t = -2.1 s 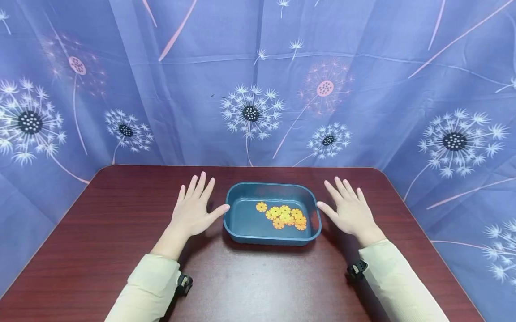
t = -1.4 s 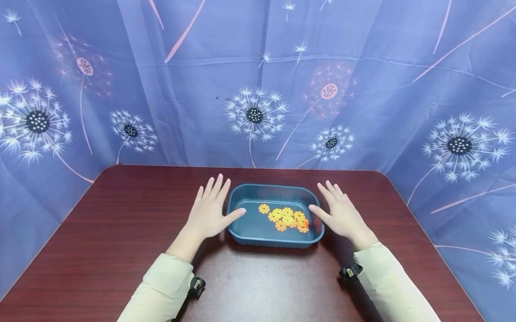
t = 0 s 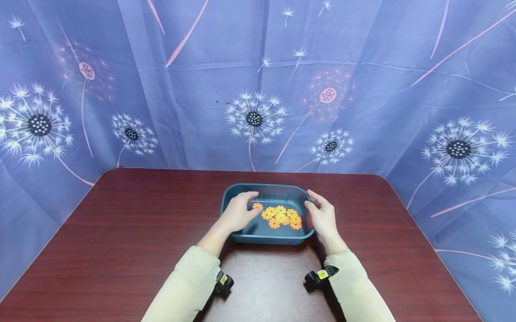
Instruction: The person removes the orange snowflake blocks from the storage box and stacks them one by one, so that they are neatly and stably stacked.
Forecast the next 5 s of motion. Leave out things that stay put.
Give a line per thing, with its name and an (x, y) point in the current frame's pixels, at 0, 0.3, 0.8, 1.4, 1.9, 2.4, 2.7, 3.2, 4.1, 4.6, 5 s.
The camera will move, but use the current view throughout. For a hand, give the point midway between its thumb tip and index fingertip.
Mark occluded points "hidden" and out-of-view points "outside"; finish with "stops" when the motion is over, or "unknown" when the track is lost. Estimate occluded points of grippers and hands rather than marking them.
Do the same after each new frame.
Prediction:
orange snowflake block: (257, 207) (257, 207) (257, 207) (258, 205) (258, 206) (259, 207) (261, 206) (262, 200) (245, 195) (235, 193) (224, 193)
left hand: (263, 200) (259, 199) (258, 199) (261, 205) (260, 208) (259, 206) (261, 204) (261, 198) (245, 193) (233, 192) (221, 192)

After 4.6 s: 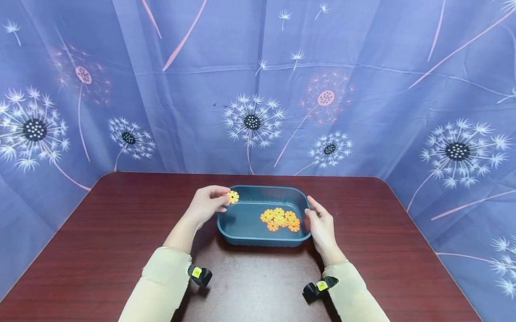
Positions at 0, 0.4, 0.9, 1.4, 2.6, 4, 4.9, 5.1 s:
orange snowflake block: (233, 197) (221, 197) (207, 201) (198, 205) (193, 210) (191, 214) stops
left hand: (231, 195) (219, 196) (205, 199) (195, 203) (191, 208) (188, 211) (210, 197) (218, 196)

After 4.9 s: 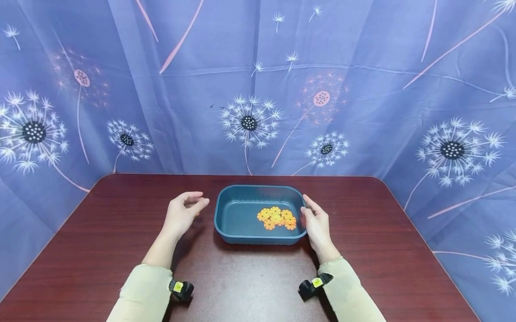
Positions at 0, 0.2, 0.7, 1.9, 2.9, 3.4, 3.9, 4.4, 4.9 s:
left hand: (208, 197) (215, 196) (235, 196) (265, 196) (268, 206) (269, 212) (269, 214) (269, 214) (269, 207)

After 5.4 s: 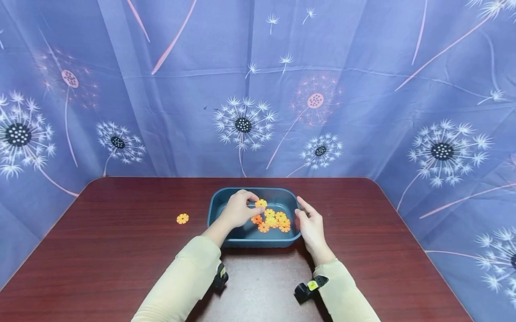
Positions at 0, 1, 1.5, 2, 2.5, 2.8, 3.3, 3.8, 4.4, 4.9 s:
orange snowflake block: (261, 205) (259, 204) (253, 203) (246, 203) (237, 201) (229, 200) (214, 202) (197, 202) (183, 208) (182, 212)
left hand: (264, 206) (263, 207) (257, 206) (250, 204) (240, 203) (232, 202) (216, 203) (200, 203) (185, 208) (183, 212)

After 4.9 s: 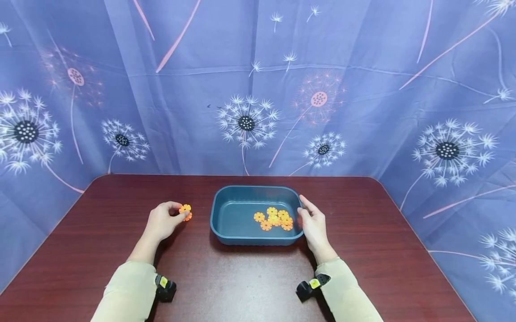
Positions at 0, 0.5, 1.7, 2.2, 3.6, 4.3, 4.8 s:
left hand: (186, 210) (187, 214) (188, 216) (188, 216) (225, 206) (242, 210) (249, 208)

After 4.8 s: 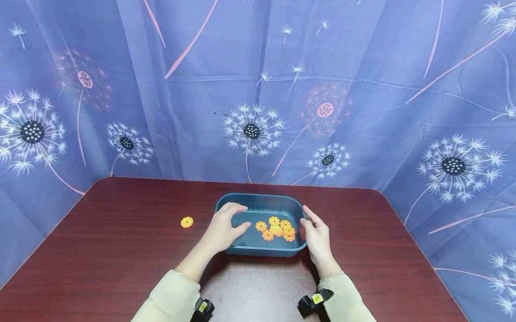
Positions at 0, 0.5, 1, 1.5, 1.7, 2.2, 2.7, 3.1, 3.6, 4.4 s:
left hand: (252, 216) (258, 215) (265, 215) (265, 215) (262, 217) (265, 222) (266, 227) (265, 228) (264, 225) (264, 220)

